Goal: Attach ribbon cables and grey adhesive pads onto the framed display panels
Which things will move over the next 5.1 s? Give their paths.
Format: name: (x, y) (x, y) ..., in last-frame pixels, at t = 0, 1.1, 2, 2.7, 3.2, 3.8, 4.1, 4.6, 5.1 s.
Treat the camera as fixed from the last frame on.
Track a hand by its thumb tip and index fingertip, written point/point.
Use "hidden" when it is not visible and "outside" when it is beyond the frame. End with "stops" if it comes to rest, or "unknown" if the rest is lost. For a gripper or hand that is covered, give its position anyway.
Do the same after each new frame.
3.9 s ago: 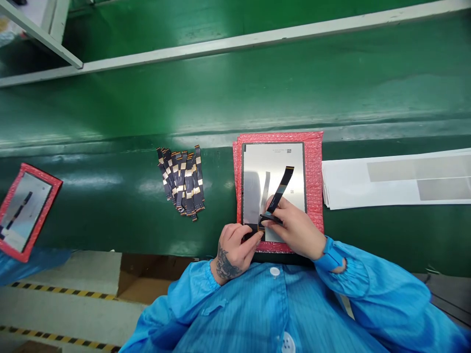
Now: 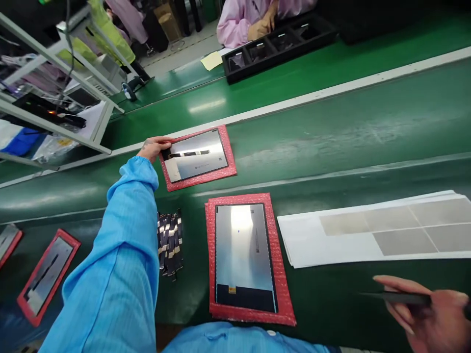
display panel on red bubble wrap: (196, 157) (164, 165) stops
black ribbon cable: (189, 154) (163, 160) stops
grey adhesive pad: (346, 223) (346, 223) (337, 257) (287, 293) (260, 296) (255, 288) stops
black tweezers: hidden (421, 230) (439, 338) outside (327, 335) (304, 321) stops
left hand: (177, 139)/(173, 140) (352, 249)/(371, 214) (350, 217)/(366, 214) (255, 297)/(248, 295) (240, 311)/(231, 307) (237, 294)/(230, 304) stops

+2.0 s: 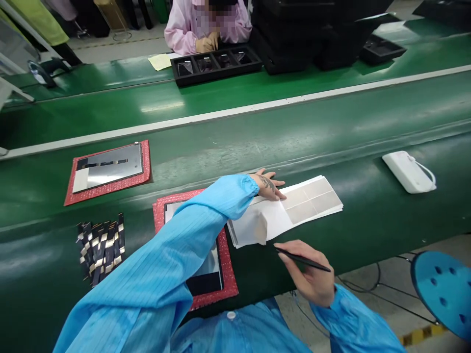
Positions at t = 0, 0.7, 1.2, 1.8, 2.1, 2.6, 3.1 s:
grey adhesive pad: (261, 228) (225, 266) (205, 278) stops
black tweezers: (302, 259) (277, 281) (250, 286) (241, 286) stops
left hand: (274, 200)/(283, 196) (196, 276)/(195, 281) (184, 295)/(178, 298) (186, 285)/(180, 298) (187, 285)/(182, 297) stops
right hand: (281, 252)/(285, 250) (257, 278)/(266, 270) (233, 288)/(247, 275) (231, 285)/(241, 278) stops

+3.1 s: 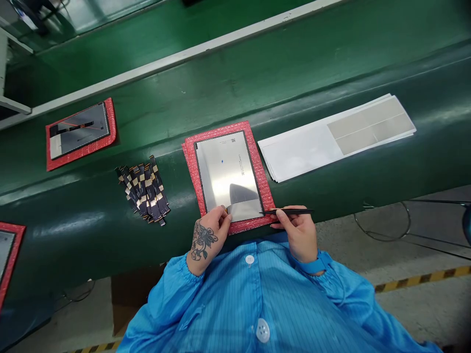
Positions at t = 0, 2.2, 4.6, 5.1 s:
grey adhesive pad: (246, 209) (235, 213) stops
left hand: (227, 215)/(226, 225) (142, 210)/(145, 219) (219, 224)/(226, 217) (220, 224)/(227, 217)

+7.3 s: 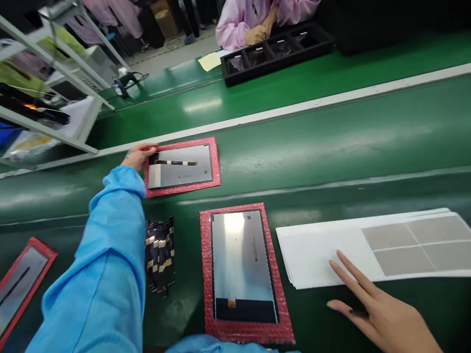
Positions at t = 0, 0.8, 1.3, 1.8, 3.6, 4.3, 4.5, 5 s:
display panel on red bubble wrap: (182, 167) (106, 205) stops
black ribbon cable: (176, 163) (104, 203) stops
grey adhesive pad: (155, 176) (84, 214) stops
grey adhesive pad: (389, 236) (389, 236) (389, 236) (389, 236) (362, 253) (260, 289) (256, 299) (256, 298)
black tweezers: (364, 314) outside outside outside outside (324, 340) (307, 340) (312, 340)
left hand: (157, 139)/(159, 146) (365, 283)/(365, 248) (409, 272)/(409, 237) unknown
right hand: (332, 293)/(324, 261) outside/(449, 305) outside/(465, 244) (468, 248)/(465, 248) outside (295, 339)/(313, 313) (287, 336)/(302, 319) (294, 333)/(302, 323)

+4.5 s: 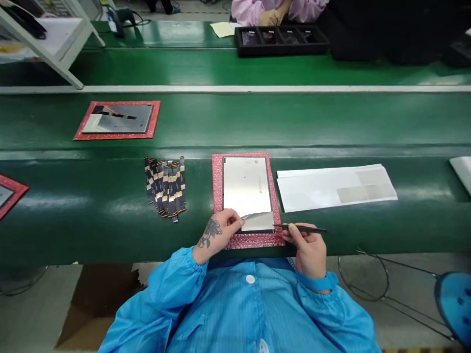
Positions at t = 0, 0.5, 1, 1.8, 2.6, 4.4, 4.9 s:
black ribbon cable: hidden hidden hidden hidden hidden (152, 185) (140, 187)
black tweezers: (301, 228) (301, 234) (301, 234) (301, 234) (301, 234) hidden (301, 212)
left hand: (243, 220)/(239, 226) (243, 223)/(239, 230) (245, 222)/(241, 230) (243, 223)/(241, 231) (234, 231)/(231, 225) (177, 207)/(174, 205) (158, 204)/(150, 210)

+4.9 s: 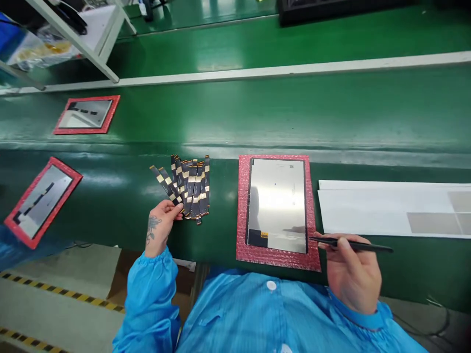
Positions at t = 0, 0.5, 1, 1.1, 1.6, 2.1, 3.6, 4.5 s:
display panel on red bubble wrap: (277, 204) (277, 204) (277, 204) (277, 204) (277, 204) (277, 204) (273, 203) (227, 107)
black ribbon cable: (166, 186) (265, 194) (294, 209) (289, 206) (282, 200) (281, 201) (269, 203) (226, 103)
grey adhesive pad: (287, 241) (287, 241) (287, 241) (287, 241) (287, 241) (287, 241) (282, 241) (209, 106)
black tweezers: (352, 244) (286, 237) (284, 224) (281, 223) (274, 226) (273, 225) (307, 236) hidden
left hand: (182, 203)/(175, 208) (250, 232)/(251, 211) (260, 239)/(265, 231) (259, 240)/(265, 233) (257, 244)/(263, 240) (256, 243)/(264, 240) (244, 217)/(237, 222) (217, 66)/(213, 62)
right hand: (336, 235)/(341, 237) (271, 235)/(270, 237) (274, 222)/(271, 226) (274, 222)/(270, 226) (269, 225)/(264, 229) (268, 224)/(263, 229) (299, 230)/(298, 235) unknown

